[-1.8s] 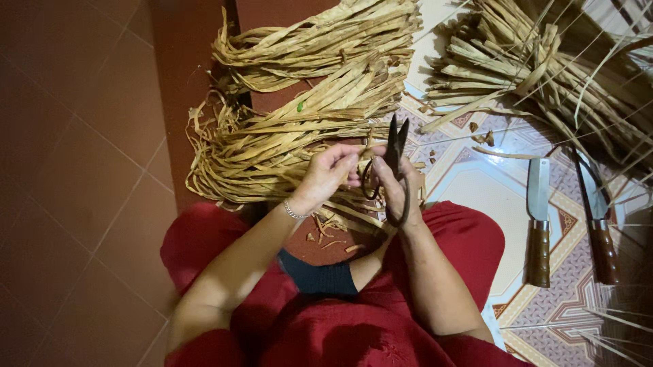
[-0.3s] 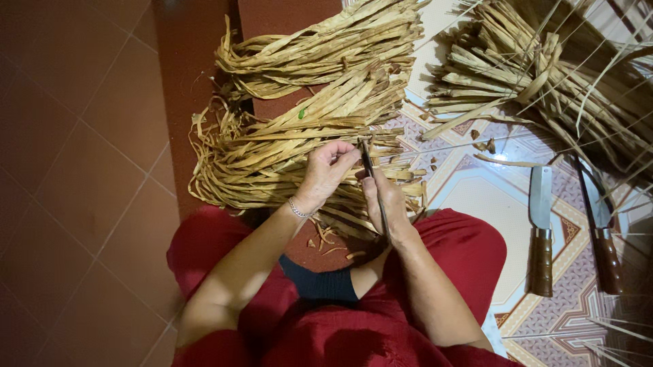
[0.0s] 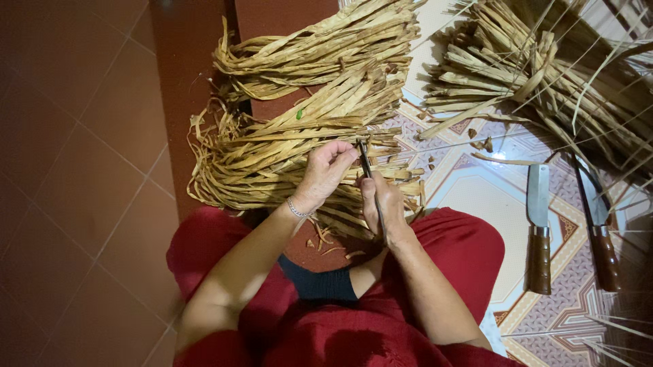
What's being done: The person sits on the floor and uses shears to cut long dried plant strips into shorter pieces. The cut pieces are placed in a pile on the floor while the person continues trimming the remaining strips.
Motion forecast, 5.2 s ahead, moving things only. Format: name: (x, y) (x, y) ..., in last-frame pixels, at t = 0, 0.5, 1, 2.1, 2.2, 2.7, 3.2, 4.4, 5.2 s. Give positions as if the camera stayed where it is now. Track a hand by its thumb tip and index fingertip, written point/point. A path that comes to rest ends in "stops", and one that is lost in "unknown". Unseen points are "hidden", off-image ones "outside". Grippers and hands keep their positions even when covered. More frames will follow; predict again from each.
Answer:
black metal shears: (371, 183) (368, 184) (369, 183) (477, 160) (466, 156) (372, 181) (371, 182) (455, 160) (373, 181)
bunch of dried plant strips: (354, 149) (351, 149) (351, 149) (371, 208) (364, 189) (337, 150) (339, 150) (360, 226) (332, 151)
left hand: (354, 154)/(356, 155) (351, 152)/(351, 156) (353, 156)/(354, 159) (371, 213)/(373, 216) (373, 195)/(368, 199) (354, 152)/(352, 152) (356, 153)/(354, 152) (357, 244)/(358, 228) (347, 154)/(346, 152)
right hand: (365, 179)/(365, 183) (364, 180)/(363, 184) (366, 181)/(360, 182) (521, 149)/(473, 148) (496, 145)/(451, 149) (366, 177)/(365, 175) (366, 177)/(367, 178) (492, 146)/(444, 153) (368, 175)/(367, 181)

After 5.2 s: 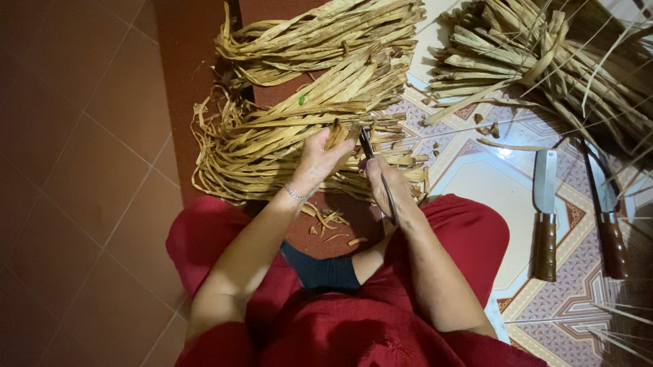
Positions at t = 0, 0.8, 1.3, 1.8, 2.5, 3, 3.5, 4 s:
black metal shears: (377, 169) (373, 174) (376, 171) (378, 170) (484, 150) (472, 144) (386, 159) (375, 167)
bunch of dried plant strips: (336, 139) (339, 137) (343, 144) (342, 143) (351, 161) (348, 164) (337, 142) (340, 141)
left hand: (351, 141)/(349, 140) (356, 145)/(353, 148) (356, 152)/(355, 154) (352, 151)/(350, 155) (353, 171)/(350, 164) (351, 176)/(359, 174) (346, 148)/(350, 150) (357, 142)/(356, 139)
right hand: (372, 163)/(371, 170) (368, 166)/(368, 166) (375, 165)/(368, 171) (379, 163)/(368, 161) (528, 140)/(493, 129) (496, 129)/(464, 131) (381, 149)/(380, 157) (368, 160)/(373, 151)

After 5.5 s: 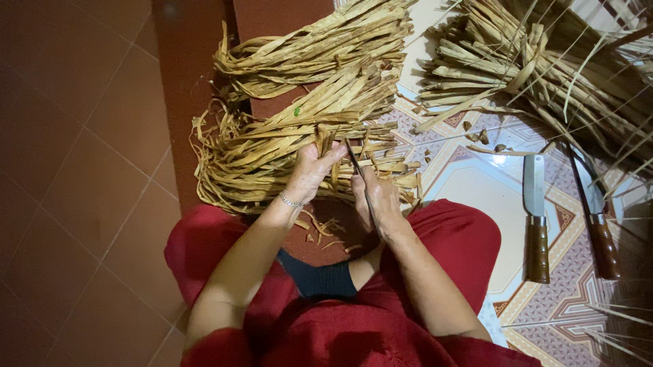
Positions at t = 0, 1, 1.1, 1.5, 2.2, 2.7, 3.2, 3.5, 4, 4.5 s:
black metal shears: (362, 181) (365, 182) (372, 176) (477, 160) (471, 157) (394, 167) (372, 177) (368, 179) (368, 179) (371, 176)
bunch of dried plant strips: (325, 146) (332, 149) (338, 156) (322, 141) (362, 171) (344, 155) (340, 147) stops
left hand: (343, 149)/(342, 153) (351, 156)/(344, 160) (355, 163)/(352, 169) (335, 144)/(338, 139) (365, 180)/(366, 177) (341, 156)/(348, 154) (355, 152)/(356, 151) (352, 153)/(354, 152) (354, 152)/(352, 150) (356, 153)/(355, 156)
right hand: (357, 176)/(360, 174) (361, 174)/(361, 175) (368, 167)/(362, 175) (511, 145)/(483, 138) (489, 140)/(465, 139) (389, 156)/(378, 156) (364, 171)/(372, 162) (361, 174)/(366, 167) (362, 173)/(366, 167) (367, 171)/(366, 167)

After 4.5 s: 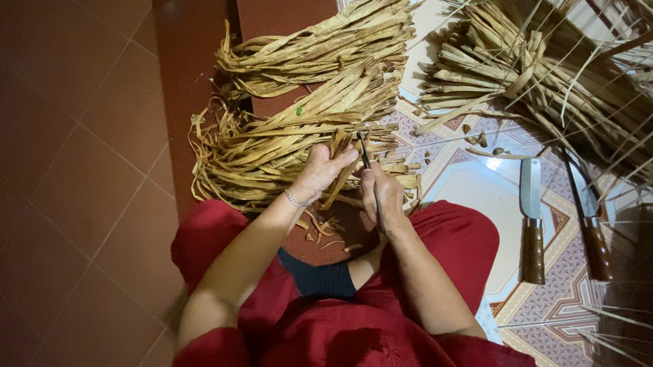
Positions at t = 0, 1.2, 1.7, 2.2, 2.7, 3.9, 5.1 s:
black metal shears: (370, 176) (367, 181) (418, 162) (475, 159) (392, 173) (366, 183) (474, 158)
bunch of dried plant strips: (339, 149) (336, 149) (341, 161) (356, 199) (329, 147) (330, 146) (369, 201)
left hand: (355, 154)/(355, 157) (352, 151)/(352, 153) (354, 162)/(353, 161) (344, 201)/(350, 199) (351, 147)/(343, 154) (349, 154)/(347, 152) (361, 206)/(378, 206)
right hand: (366, 171)/(365, 167) (363, 173)/(361, 178) (442, 150)/(406, 159) (523, 152)/(475, 146) (397, 156)/(380, 170) (360, 172)/(361, 177) (514, 147)/(469, 144)

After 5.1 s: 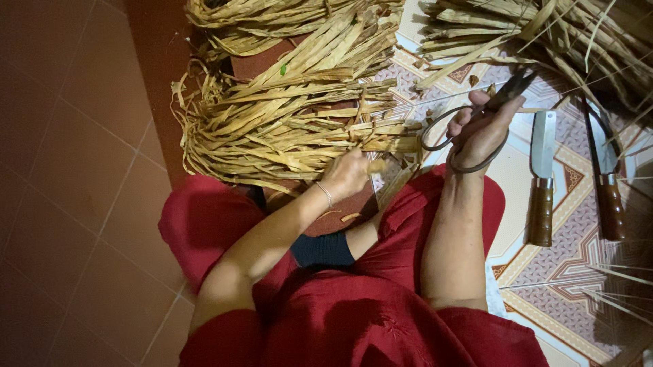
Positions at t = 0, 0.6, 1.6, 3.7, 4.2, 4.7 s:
black metal shears: (482, 114) (389, 133) (370, 143) (348, 123) (337, 157) (337, 157)
bunch of dried plant strips: (369, 165) (327, 116) (324, 112) hidden outside (153, 38)
left hand: (361, 171)/(379, 171) (349, 126)/(345, 116) (346, 121)/(343, 113) unknown
right hand: (527, 99)/(477, 98) (385, 124)/(381, 131) (367, 133)/(366, 145) (341, 132)/(333, 95) (326, 110)/(366, 9) (339, 100)/(335, 101)

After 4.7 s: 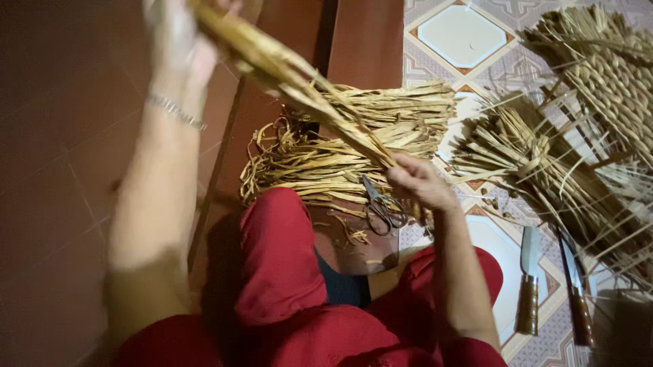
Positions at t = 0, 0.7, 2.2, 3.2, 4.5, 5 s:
black metal shears: (381, 205) (381, 205) (376, 223) (396, 210) (415, 211) (418, 211)
bunch of dried plant strips: (301, 87) (328, 171) hidden hidden hidden hidden
single dried plant strip: hidden hidden (367, 148) (363, 166) (362, 161) (358, 179)
left hand: outside (240, 136)/(246, 140) (355, 169)/(358, 165) (356, 183)/(359, 180) (348, 178)/(350, 181) (345, 190)/(345, 194)
right hand: (391, 169)/(385, 171) (415, 183)/(411, 177) (371, 229)/(387, 219) (381, 216)/(396, 194) (417, 211)/(405, 204) (412, 210)/(409, 199)

